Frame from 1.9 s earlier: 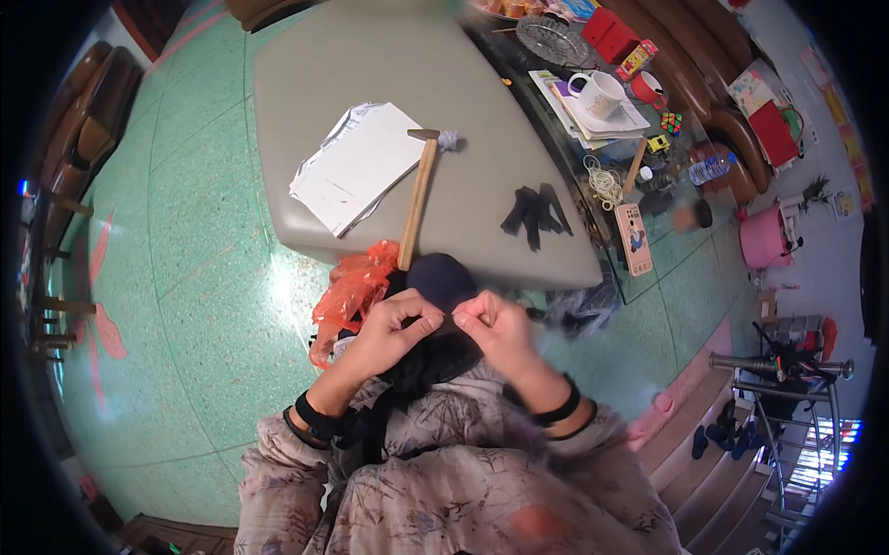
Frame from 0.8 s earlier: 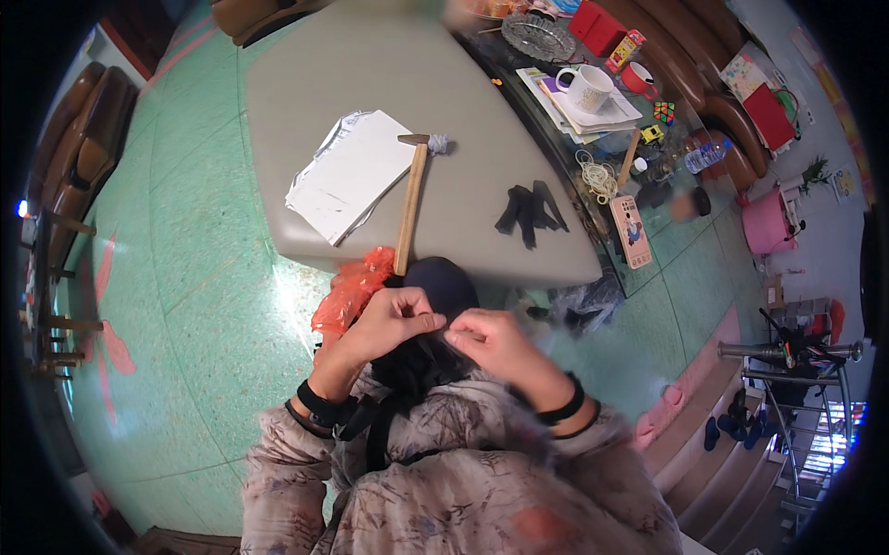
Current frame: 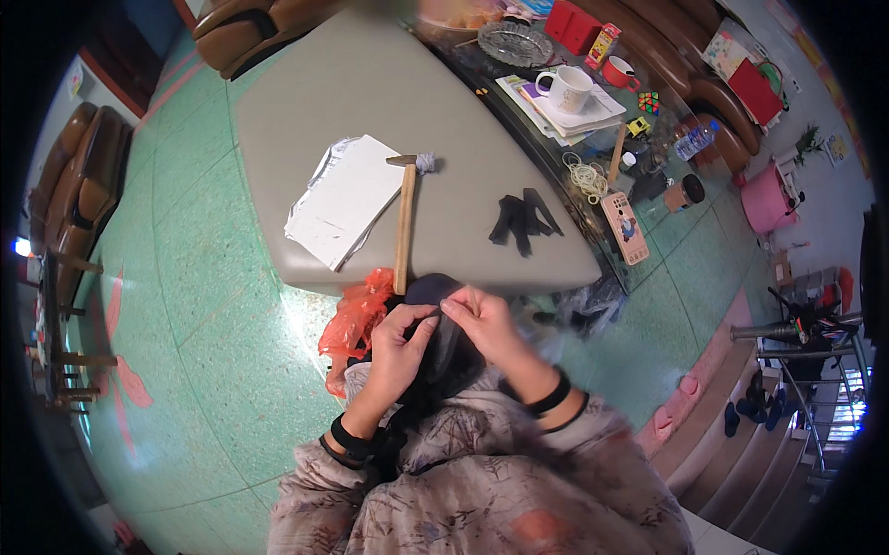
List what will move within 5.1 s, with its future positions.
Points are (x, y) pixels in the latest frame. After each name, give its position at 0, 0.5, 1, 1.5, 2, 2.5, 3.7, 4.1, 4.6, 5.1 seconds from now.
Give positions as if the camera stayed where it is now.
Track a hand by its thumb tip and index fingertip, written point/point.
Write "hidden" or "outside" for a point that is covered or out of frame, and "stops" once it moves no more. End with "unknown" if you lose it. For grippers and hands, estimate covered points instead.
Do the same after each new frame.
black fabric piece: (443, 333) (450, 332) (449, 340) (448, 347) (444, 354) (443, 356) (437, 365) (443, 370) stops
left hand: (431, 321)/(430, 312) (419, 332)/(426, 317) (436, 333)/(437, 319) (432, 333)/(430, 324) (437, 346)/(432, 333) (436, 343)/(429, 334) (428, 362)/(423, 345) (434, 357)/(435, 340) (424, 357)/(427, 337) (418, 350)/(421, 334)
right hand: (446, 305)/(451, 303) (466, 302)/(466, 306) (460, 318)/(458, 308) (456, 323)/(458, 311) (459, 335)/(460, 324) (452, 343)/(454, 330) (457, 352)/(456, 339) (460, 352)/(458, 343) (448, 350)/(455, 352) (439, 355)/(448, 353)

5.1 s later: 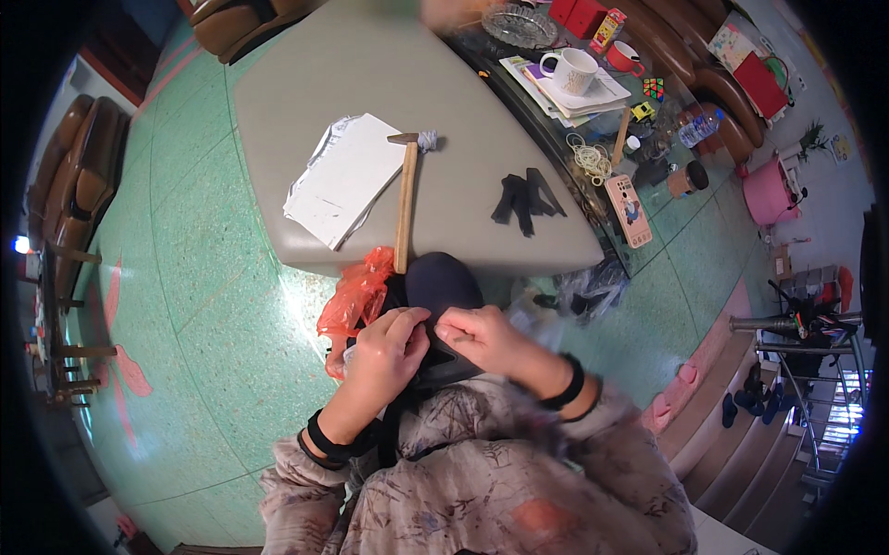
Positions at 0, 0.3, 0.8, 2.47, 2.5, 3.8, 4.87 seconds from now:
black fabric piece: (440, 355) (437, 350) (435, 350) (447, 345) (447, 344) (427, 283) (443, 317)
thin wooden stick: hidden (461, 331) (461, 363) hidden hidden hidden (478, 277)
left hand: (419, 330)/(422, 313) (422, 318)/(414, 304) (421, 330)/(418, 316) (432, 329)/(421, 337) (431, 328)/(420, 337) (409, 286)/(405, 283) (435, 317)/(426, 296)
right hand: (441, 334)/(450, 332) (447, 331)/(452, 324) (447, 340)/(452, 330) (435, 317)/(438, 316) (436, 316)/(436, 316) (445, 296)/(462, 286) (445, 298)/(452, 299)

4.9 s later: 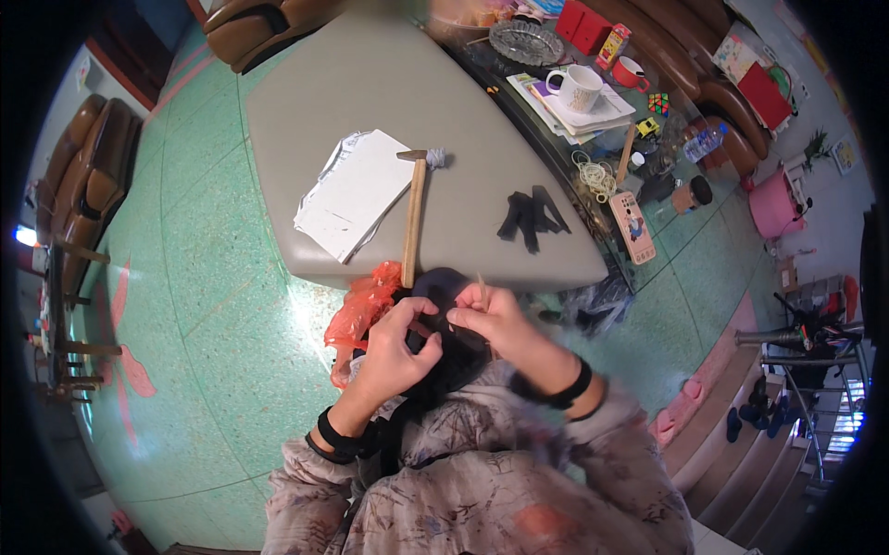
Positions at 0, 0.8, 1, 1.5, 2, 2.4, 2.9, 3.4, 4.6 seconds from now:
black fabric piece: (447, 330) (445, 320) (445, 318) (440, 329) (439, 335) (434, 325) (436, 328) (442, 346) (425, 337)
thin wooden stick: (482, 293) (473, 297) (466, 295) (475, 304) (483, 313) (475, 314) (471, 311) (489, 319) (468, 316)
left hand: (439, 330)/(431, 310) (435, 323)/(426, 329) (435, 322)/(425, 328) (440, 320)/(436, 312) (431, 318)/(437, 318) (422, 306)/(424, 317) (428, 311)/(429, 323) (435, 325)/(440, 323) (429, 324)/(435, 333)
right hand: (450, 313)/(456, 313) (446, 315)/(461, 317) (446, 313)/(463, 315) (440, 311)/(441, 306) (454, 327)/(454, 335) (457, 335)/(462, 346) (453, 330)/(456, 342) (457, 329)/(463, 338) (444, 334)/(455, 341)

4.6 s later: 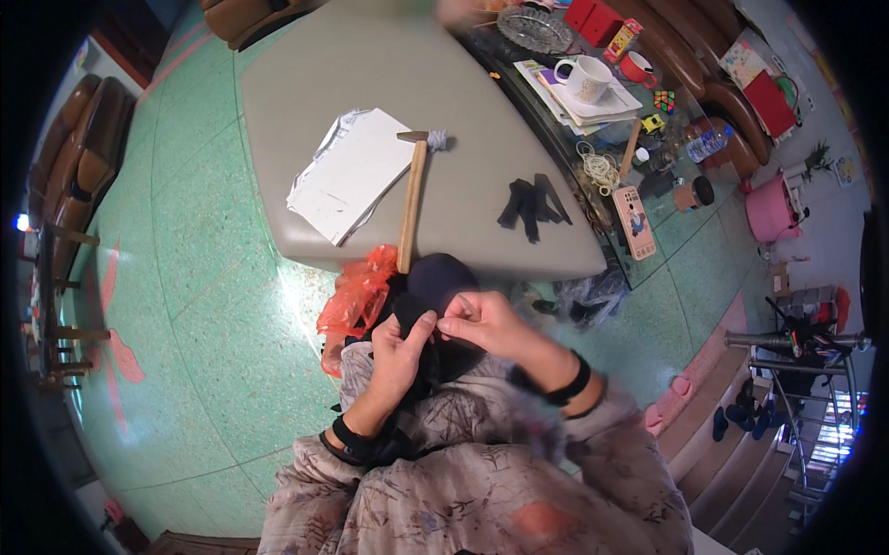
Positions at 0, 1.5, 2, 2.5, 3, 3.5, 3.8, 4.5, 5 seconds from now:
black fabric piece: (424, 326) (418, 301) (422, 305) (441, 318) (451, 333) (450, 333) (451, 334) (455, 327) (463, 323)
thin wooden stick: (468, 305) (479, 313) (481, 322) (477, 307) (473, 292) (473, 292) (481, 300) (493, 301) (496, 314)
left hand: (428, 313)/(434, 322) (424, 299)/(423, 303) (417, 283)/(422, 293) (431, 322)/(443, 318) (436, 340)/(443, 326) (430, 318)/(428, 317) (435, 314)/(427, 315) (442, 317)/(434, 320) (442, 318)/(434, 321)
right hand: (443, 324)/(454, 331) (439, 326)/(446, 336) (446, 322)/(453, 339) (450, 307)/(456, 312) (444, 314)/(458, 321) (443, 304)/(469, 319) (447, 312)/(470, 326) (460, 303)/(464, 308) (466, 300)/(465, 297)

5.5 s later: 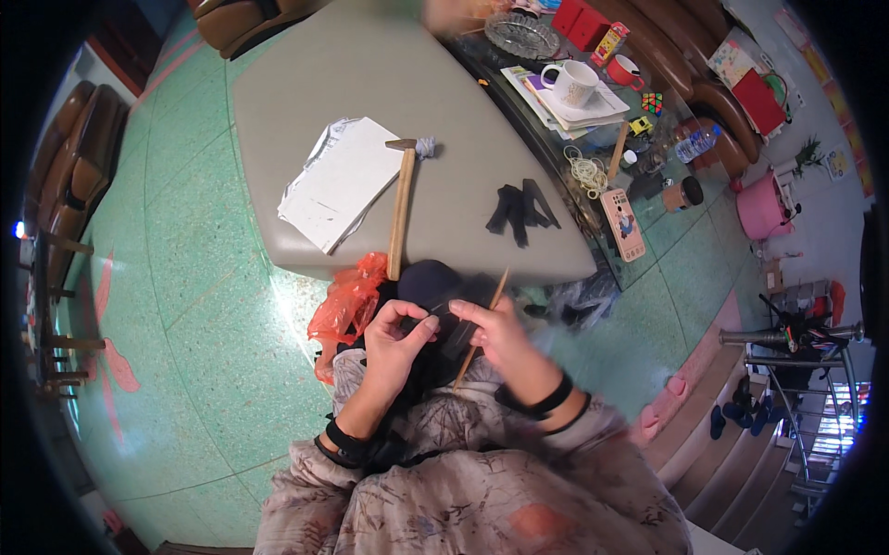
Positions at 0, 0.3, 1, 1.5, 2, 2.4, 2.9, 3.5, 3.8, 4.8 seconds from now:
black fabric piece: (453, 325) (453, 320) (453, 301) (452, 295) (454, 304) (456, 324) (437, 336) (429, 335) stops
thin wooden stick: (482, 326) (479, 329) (477, 323) (486, 313) (491, 291) (477, 295) (461, 298) (468, 305) (475, 307) (459, 315)
left hand: (431, 317)/(423, 318) (427, 317)/(418, 319) (418, 313)/(406, 315) (421, 316)/(416, 309) (429, 327)/(431, 320) (437, 323)/(439, 328) (433, 313)/(436, 322) (419, 307)/(413, 325) (411, 303)/(411, 317) (425, 306)/(425, 311)
right hand: (455, 302)/(455, 308) (454, 299)/(452, 303) (453, 294)/(450, 288) (458, 284)/(458, 293) (455, 295)/(455, 293) (450, 298)/(452, 299) (440, 313)/(462, 319) (439, 327)/(448, 337) (442, 327)/(448, 336) (432, 320)/(435, 332)

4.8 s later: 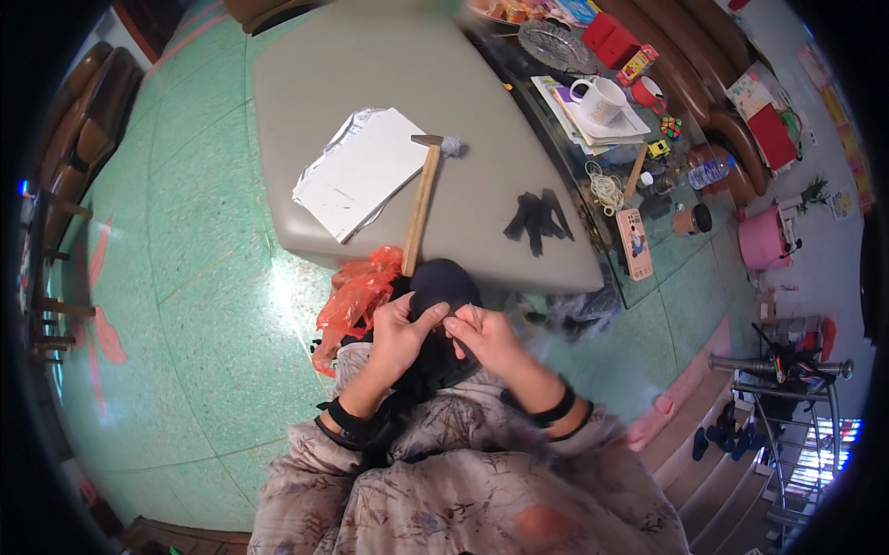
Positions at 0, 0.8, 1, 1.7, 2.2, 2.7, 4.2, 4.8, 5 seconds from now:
black fabric piece: (438, 333) (352, 201) (354, 160) (362, 180) stops
wooden-handled hammer: (424, 193) (424, 193) (426, 189) (398, 172) (387, 193) (366, 183) (389, 182) (392, 173) (401, 181)
thin wooden stick: (474, 318) (434, 220) (413, 216) hidden hidden hidden hidden hidden hidden
left hand: (442, 306)/(441, 311) (346, 225)/(351, 199) (345, 190)/(348, 160) (355, 205)/(344, 183) (354, 209)/(340, 185) (353, 208)/(327, 185) stops
right hand: (448, 321)/(448, 333) (425, 224)/(444, 227) (407, 225)/(428, 224) (422, 217)/(441, 218) (416, 223)/(434, 226) (395, 210)/(416, 213) (411, 209)/(430, 216) (417, 201)/(436, 209) (422, 210)/(440, 218)

